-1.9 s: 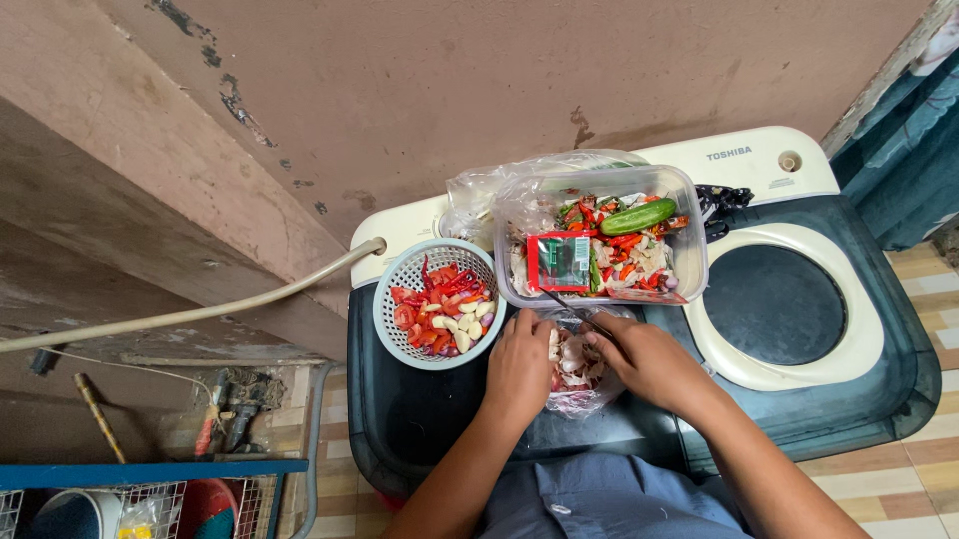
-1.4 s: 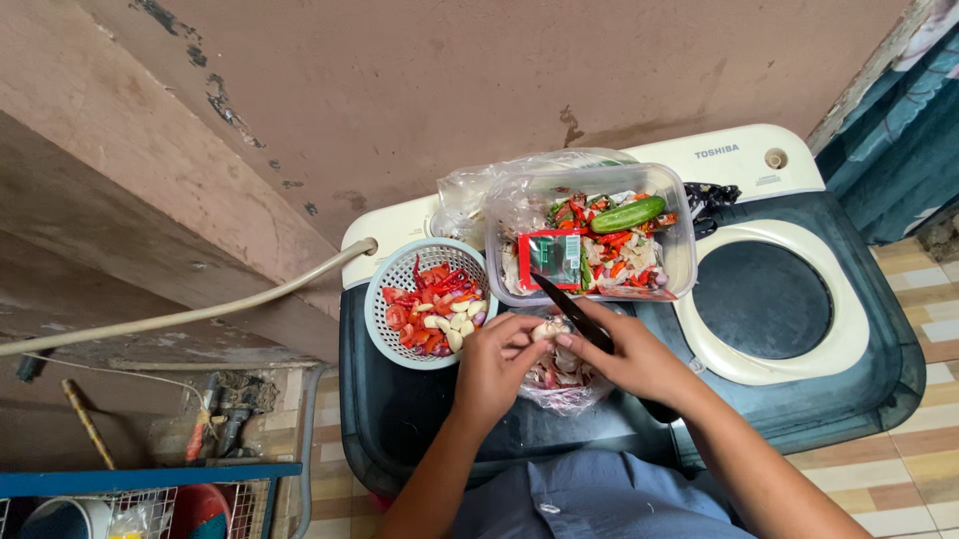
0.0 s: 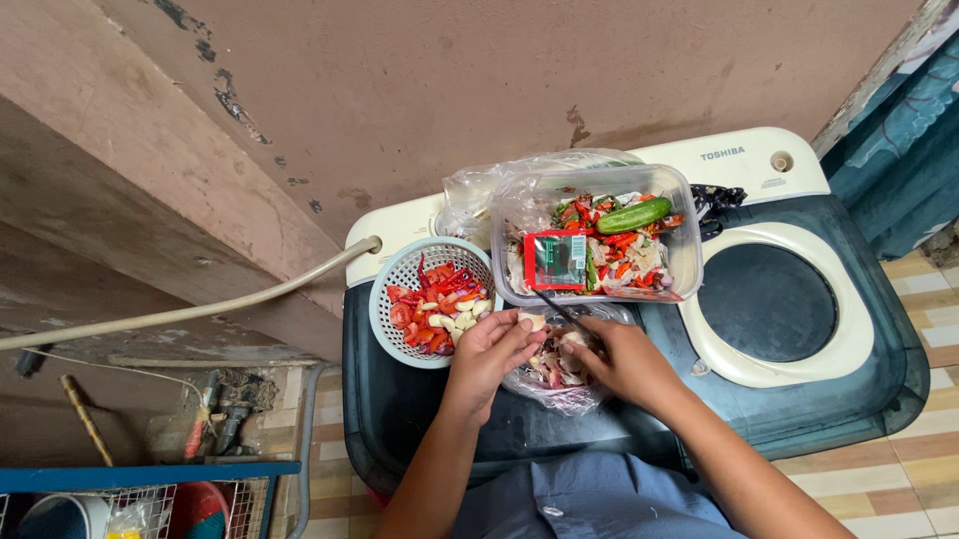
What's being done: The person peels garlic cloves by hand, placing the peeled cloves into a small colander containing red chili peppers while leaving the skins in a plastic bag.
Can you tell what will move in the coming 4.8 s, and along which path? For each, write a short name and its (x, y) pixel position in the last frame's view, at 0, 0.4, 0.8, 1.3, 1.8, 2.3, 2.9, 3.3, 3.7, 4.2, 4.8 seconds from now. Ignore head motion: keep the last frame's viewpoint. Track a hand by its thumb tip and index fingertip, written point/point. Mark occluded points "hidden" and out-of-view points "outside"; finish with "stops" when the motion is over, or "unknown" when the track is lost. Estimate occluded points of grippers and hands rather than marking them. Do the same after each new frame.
black kitchen knife: (581, 328) (553, 321) (553, 324) (559, 310) (556, 318) (585, 298) (560, 331) (555, 322) (574, 325) (562, 331) (560, 321)
plump garlic clove: (533, 320) (539, 318) (537, 328) (552, 329) (550, 332) (537, 331) (538, 328) (541, 329) (546, 328) (540, 322) (550, 329)
left hand: (524, 325)/(527, 318) (529, 322)/(533, 314) (537, 332)/(535, 328) (540, 334)/(551, 325) (541, 332)/(551, 317) (530, 331)/(537, 305) (536, 335)/(534, 321) (540, 336)/(538, 321) (538, 336)/(544, 319) (539, 330)/(532, 322) (542, 335)/(547, 320)
right hand: (567, 347)/(575, 322) (563, 329)/(548, 301) (555, 332)/(545, 310) (570, 320)/(561, 302) (565, 330)/(549, 310) (589, 312)/(580, 294) (562, 349)/(550, 307) (561, 348)/(556, 315) (569, 344)/(556, 310) stops

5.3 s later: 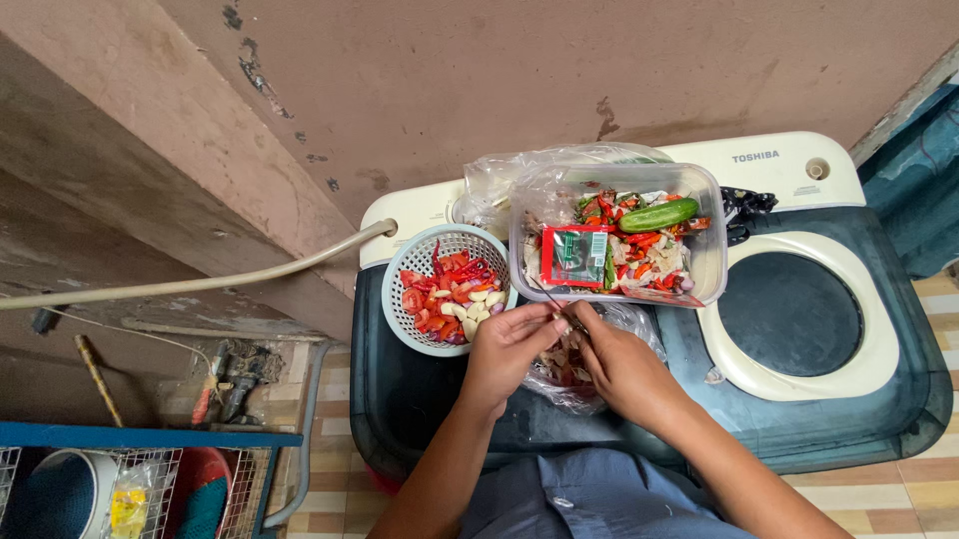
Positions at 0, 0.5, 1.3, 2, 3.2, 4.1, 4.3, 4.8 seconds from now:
black kitchen knife: (566, 316) (594, 311) (592, 309) (567, 317) (601, 311) (577, 322) (588, 314) (605, 330)
plump garlic clove: (560, 320) (569, 321) (552, 311) (559, 321) (555, 330) (568, 336) (548, 326) (457, 296)
left hand: (557, 327)/(563, 308) (560, 325)/(570, 301) (549, 320)/(548, 302) (561, 328)/(554, 317) (554, 335)/(563, 318) (562, 344)/(562, 327) (543, 337)/(549, 316) (466, 298)/(459, 269)
right hand: (579, 343)/(575, 299) (592, 326)/(589, 284) (597, 333)/(594, 305) (581, 345)/(570, 303) (600, 326)/(597, 284) (579, 344)/(570, 312) (593, 339)/(589, 298) (589, 344)/(585, 308)

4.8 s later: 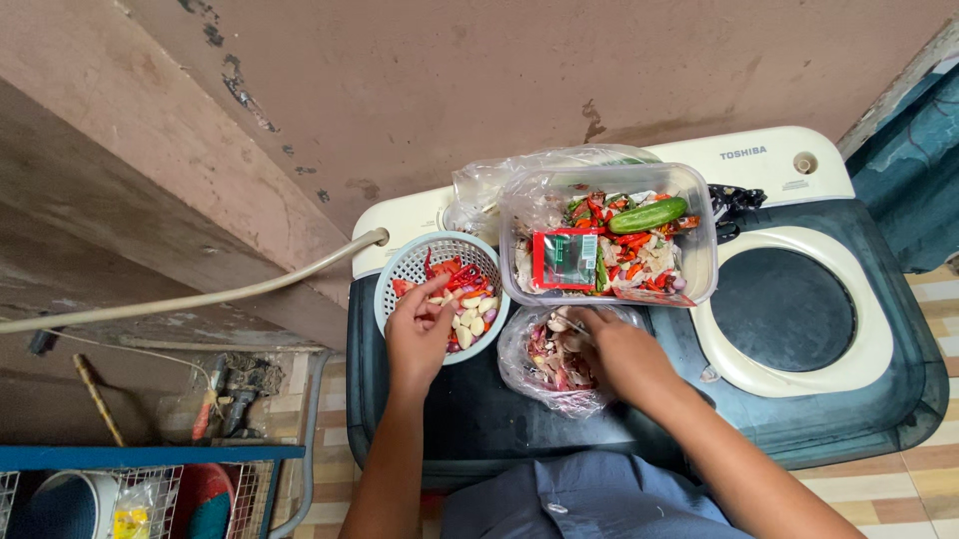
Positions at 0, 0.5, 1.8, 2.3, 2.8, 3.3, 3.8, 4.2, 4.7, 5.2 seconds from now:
black kitchen knife: (593, 332) hidden (620, 304) (628, 309) (609, 317) (604, 318) (617, 313) (619, 315) (573, 331) (564, 319)
slender garlic clove: hidden hidden hidden hidden hidden hidden (565, 325) (541, 321) (552, 323) (558, 333)
left hand: (454, 305)/(446, 277) (515, 329)/(518, 318) (551, 333)/(549, 326) (552, 335)/(549, 312) (556, 324)/(557, 316) (556, 327)/(559, 320) (569, 335)/(567, 310) (543, 326)/(541, 310) (539, 331)/(545, 318) (549, 340)/(555, 329)
right hand: (578, 346)/(573, 311) (569, 346)/(567, 321) (591, 307)/(593, 316) (582, 325)/(586, 318) (571, 338)/(572, 322) (579, 330)/(579, 321) (581, 330)/(582, 322) (584, 343)/(593, 313) (574, 341)/(557, 303) (574, 328)/(563, 313)

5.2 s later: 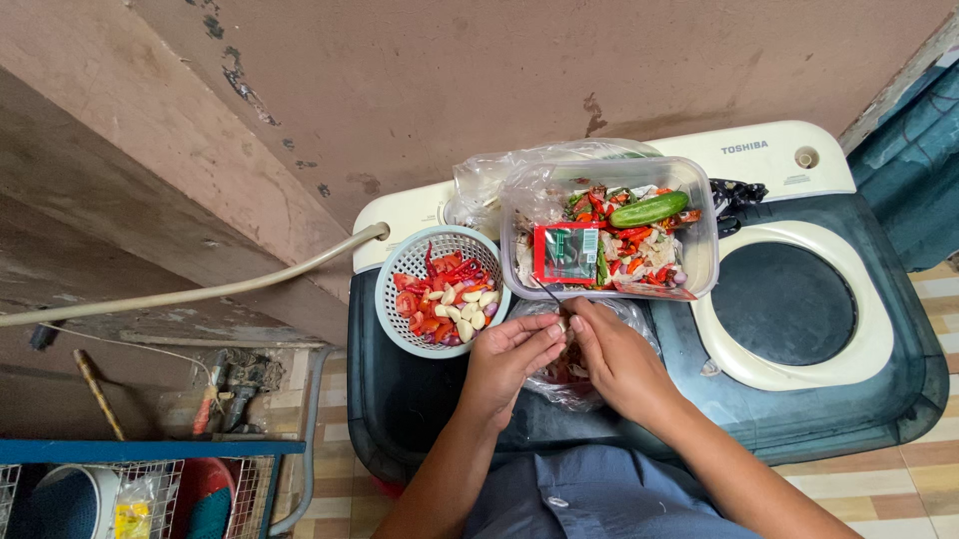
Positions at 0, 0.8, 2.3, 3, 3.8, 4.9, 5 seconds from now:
left hand: (551, 331)/(557, 321) (549, 324)/(555, 316) (545, 327)/(542, 305) (549, 332)/(552, 305) (556, 338)/(559, 314) (553, 338)/(551, 326) (553, 339)/(551, 325)
right hand: (576, 319)/(566, 304) (581, 315)/(562, 309) (568, 338)/(562, 309) (573, 332)/(565, 309) (572, 347)/(564, 312) stops

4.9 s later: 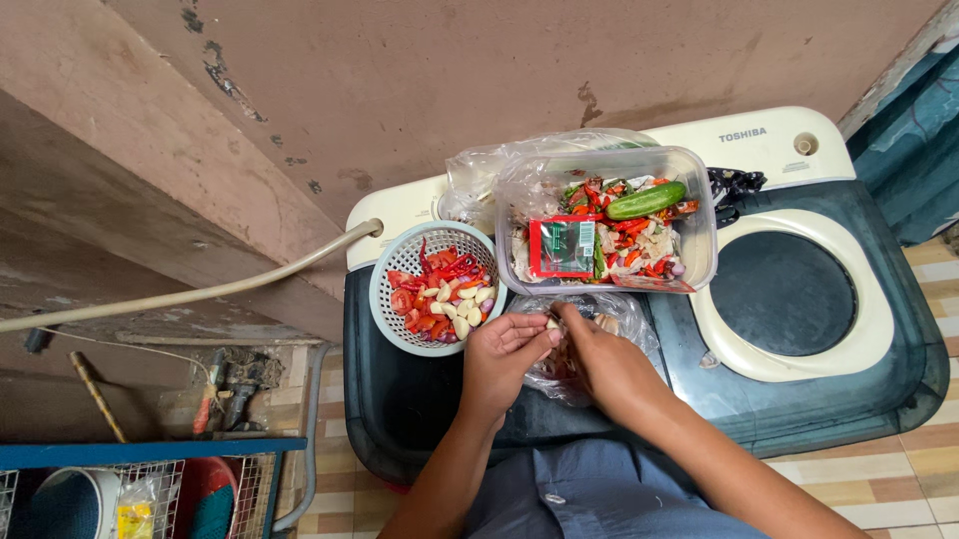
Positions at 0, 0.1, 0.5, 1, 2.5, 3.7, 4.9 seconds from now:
black kitchen knife: (557, 317) (556, 315) (555, 332) (552, 326) (575, 309) (569, 323) (565, 328)

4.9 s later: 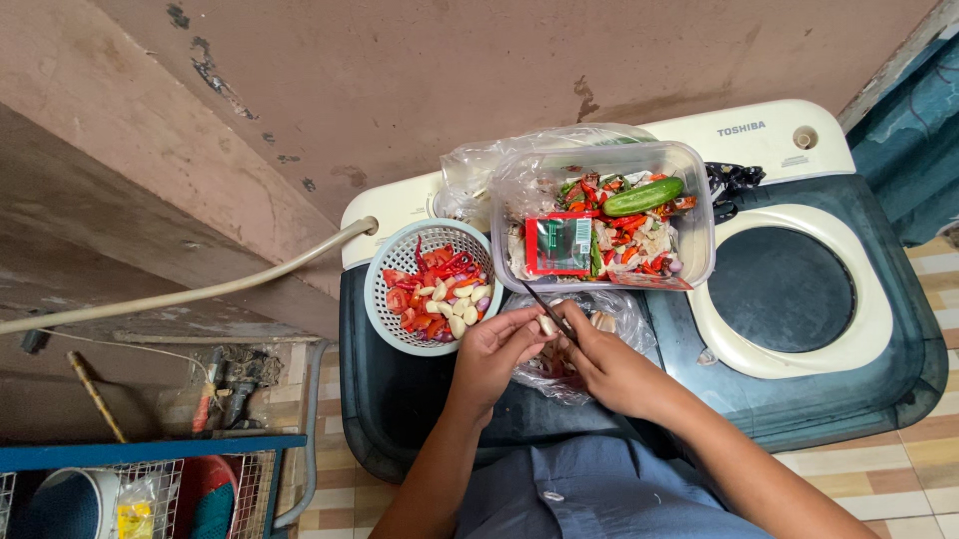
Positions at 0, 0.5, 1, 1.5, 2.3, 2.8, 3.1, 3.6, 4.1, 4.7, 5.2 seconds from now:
black kitchen knife: (560, 323) (574, 312) hidden hidden (589, 302) (582, 308) (598, 297) (596, 305) (558, 315) (554, 311) (556, 307)
slender garlic clove: (547, 325) (539, 325) (453, 296) hidden hidden hidden hidden hidden hidden hidden hidden
small garlic clove: hidden hidden hidden hidden (563, 327) (555, 321) (560, 324) (535, 319) (537, 310) (546, 321) (551, 319)
left hand: (534, 326)/(543, 310) (537, 336)/(543, 313) (465, 302)/(459, 271) (544, 336)/(559, 317) (551, 326)/(553, 320) (561, 328)/(560, 318) (549, 328)/(555, 321) (527, 318)/(533, 310) (532, 320)/(534, 306) (542, 328)/(543, 316) (540, 323)/(546, 311)
right hand: (560, 343)/(551, 317) (572, 332)/(564, 306) (584, 335)/(590, 313) (590, 337)/(594, 320) (576, 312)/(574, 306) (564, 313)/(563, 302) (576, 300)/(572, 304) (579, 319)/(577, 310) (568, 335)/(557, 301) stops

